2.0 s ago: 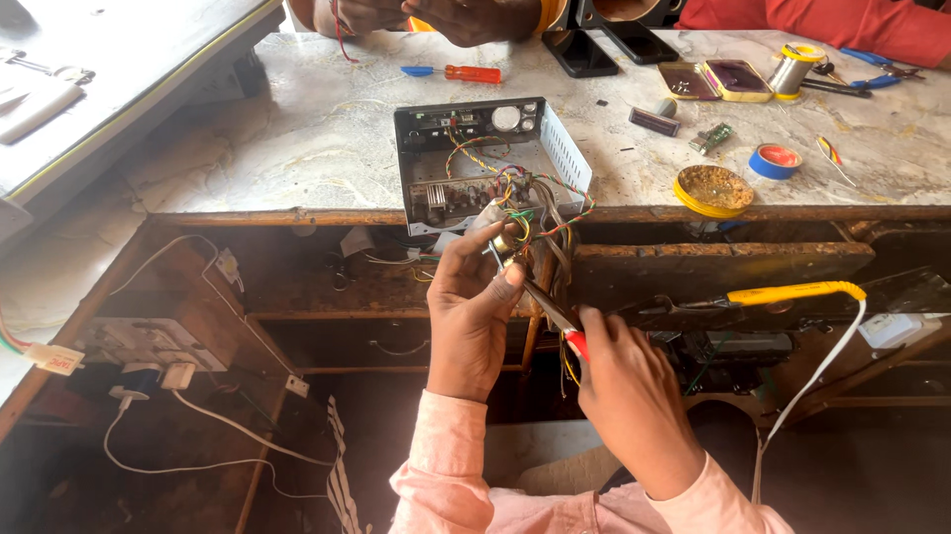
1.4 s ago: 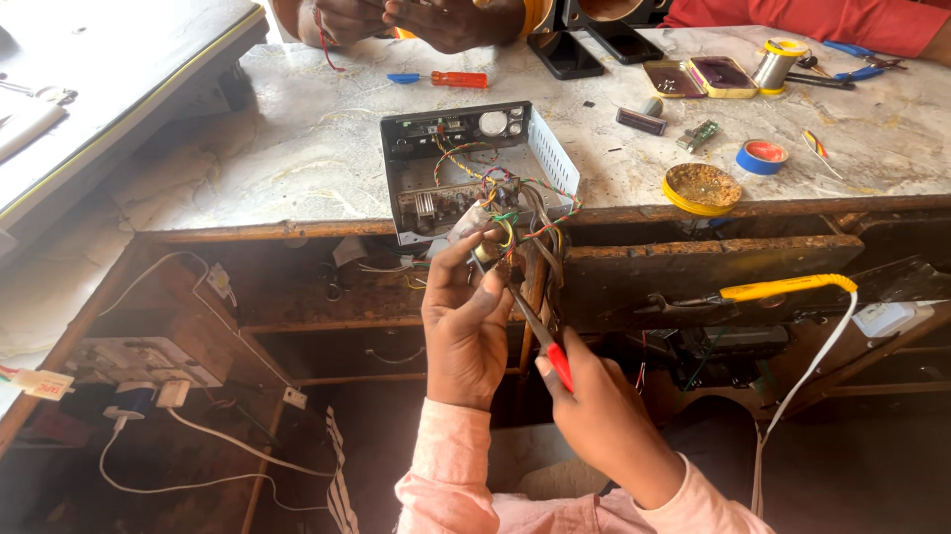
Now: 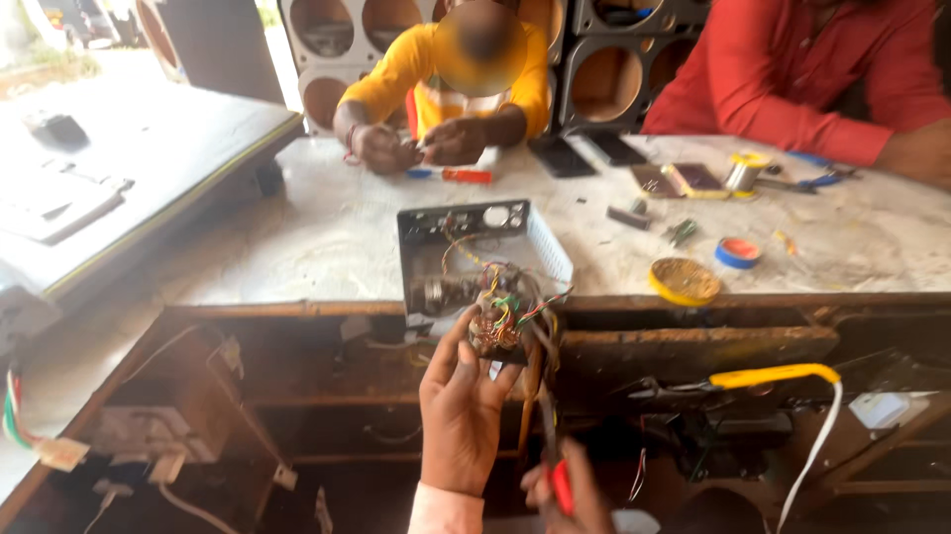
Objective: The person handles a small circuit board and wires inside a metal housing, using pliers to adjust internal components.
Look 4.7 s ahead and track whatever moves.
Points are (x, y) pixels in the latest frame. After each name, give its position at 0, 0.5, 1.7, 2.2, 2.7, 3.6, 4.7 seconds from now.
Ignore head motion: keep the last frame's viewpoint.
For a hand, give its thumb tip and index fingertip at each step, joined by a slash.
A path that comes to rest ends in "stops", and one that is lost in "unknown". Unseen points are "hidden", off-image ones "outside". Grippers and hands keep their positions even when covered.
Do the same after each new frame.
red-handled pliers: (557, 463) (627, 449) hidden hidden (580, 464) (592, 461) (594, 265)
small black circuit board with potentiometers and wires: (496, 334) (488, 313) (459, 333) (457, 322) (477, 325) (479, 320) (502, 326)
left hand: (468, 340)/(479, 302) (458, 309)/(474, 332) (459, 352)/(482, 329) (453, 339)/(471, 331) (474, 343)/(475, 336) (462, 341)/(467, 331) (479, 339)/(482, 325)
right hand: (533, 469)/(545, 423) (600, 460)/(583, 457) unknown

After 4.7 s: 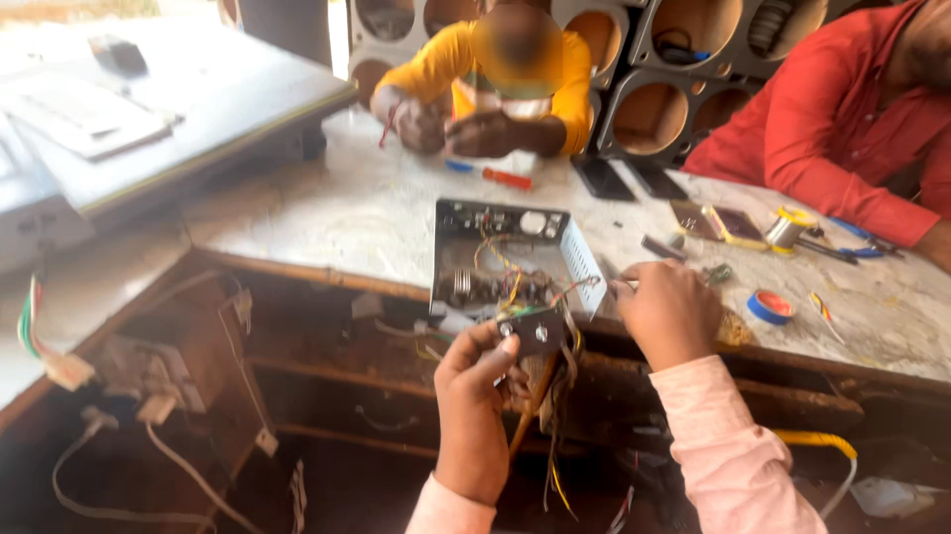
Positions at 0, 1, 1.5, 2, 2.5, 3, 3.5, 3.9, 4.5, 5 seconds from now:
red-handled pliers: (624, 288) (668, 293) stops
small black circuit board with potentiometers and wires: (533, 331) (601, 215) (593, 184) (566, 204) (572, 208) (572, 212) (570, 214) stops
left hand: (509, 340)/(513, 327) (563, 259)/(570, 170) (560, 220)/(571, 182) (540, 220)/(527, 210) (538, 205)/(541, 199) (550, 207)/(552, 197) (545, 210)/(547, 203) (545, 214)/(543, 206) (543, 215)/(546, 207) (547, 210)/(552, 201)
right hand: (617, 283)/(622, 274) (575, 231)/(578, 194) (594, 187)/(596, 184) (572, 220)/(575, 201) (583, 218)/(587, 201) (593, 213)/(593, 203) (595, 214)/(590, 202) (595, 218)/(588, 209) (595, 220)/(586, 207) (591, 223)/(592, 213)

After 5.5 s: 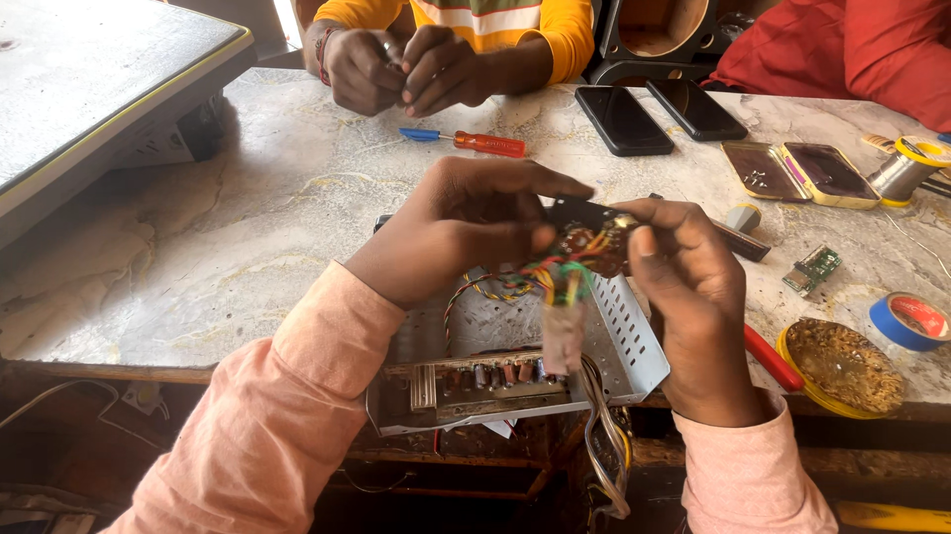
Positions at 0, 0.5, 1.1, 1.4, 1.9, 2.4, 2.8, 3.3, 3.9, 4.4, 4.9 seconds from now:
small black circuit board with potentiometers and wires: (590, 236) (501, 135) (465, 114) (468, 113) (474, 125) (478, 134) (541, 195) (535, 246) (547, 245) (539, 234) (538, 216)
left hand: (543, 240)/(581, 199) (459, 137)/(442, 135) (422, 123)/(411, 122) (423, 121)/(413, 121) (429, 128)/(413, 132) (432, 133)/(417, 137) (503, 179)/(481, 177) (513, 239)/(505, 224) (512, 242)/(508, 215) (500, 210)/(506, 177) (510, 206)/(511, 190)
right hand: (636, 238)/(622, 210) (708, 217)/(672, 211) (677, 224)/(636, 229) (670, 228)/(628, 237) (673, 231)/(630, 241) (679, 232)/(635, 244) (661, 236)/(628, 232) (660, 244)/(640, 218) (659, 238)/(641, 221) (659, 233)/(635, 222) (573, 233)/(568, 169)

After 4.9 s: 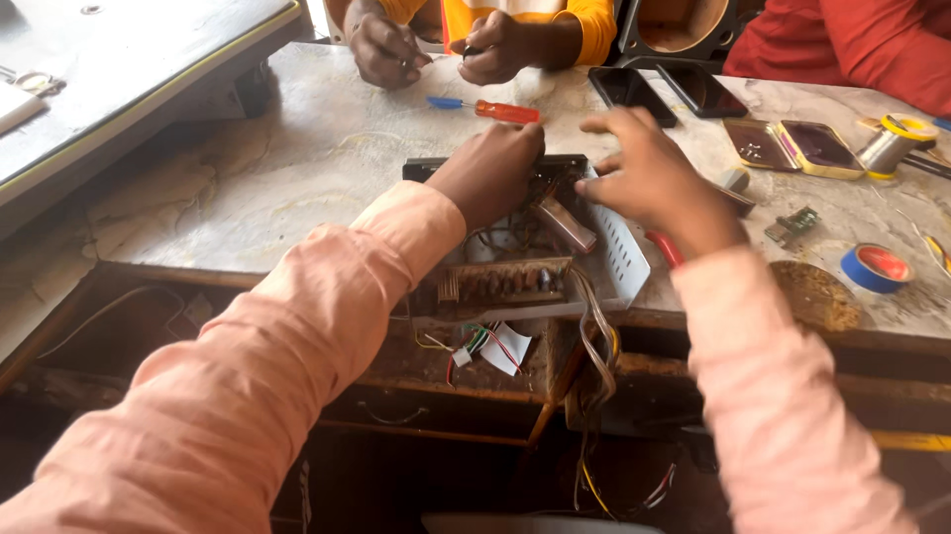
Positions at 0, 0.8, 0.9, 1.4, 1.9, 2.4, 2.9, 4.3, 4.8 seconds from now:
right hand: (576, 192)/(574, 138) (575, 182)/(567, 157) (576, 181)/(571, 153) (588, 178)/(586, 144) (570, 186)/(587, 146) (566, 186)/(574, 149) (575, 180)/(582, 165) (570, 175)/(577, 169) (572, 175)/(591, 143)

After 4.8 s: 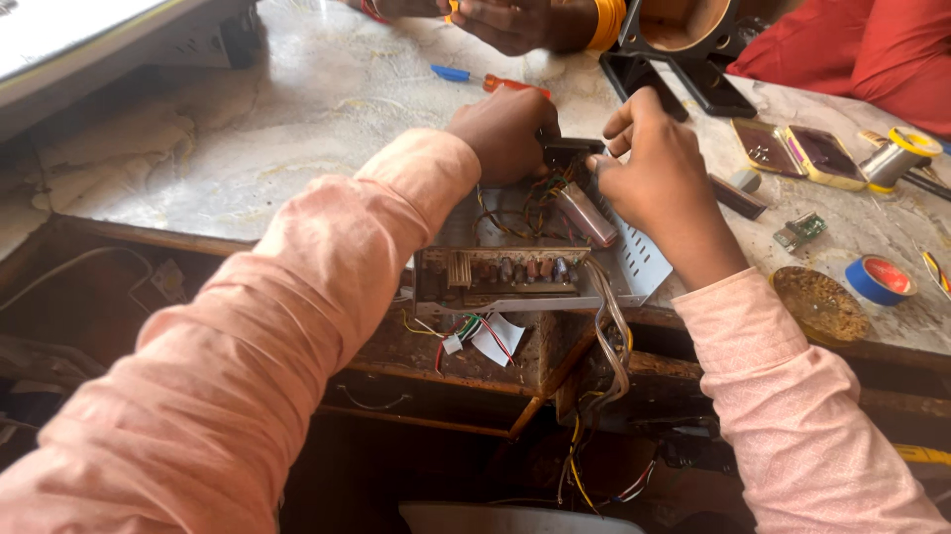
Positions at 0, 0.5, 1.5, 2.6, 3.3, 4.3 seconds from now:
right hand: (592, 162)/(615, 130) (593, 160)/(593, 128) (594, 168)/(589, 134) stops

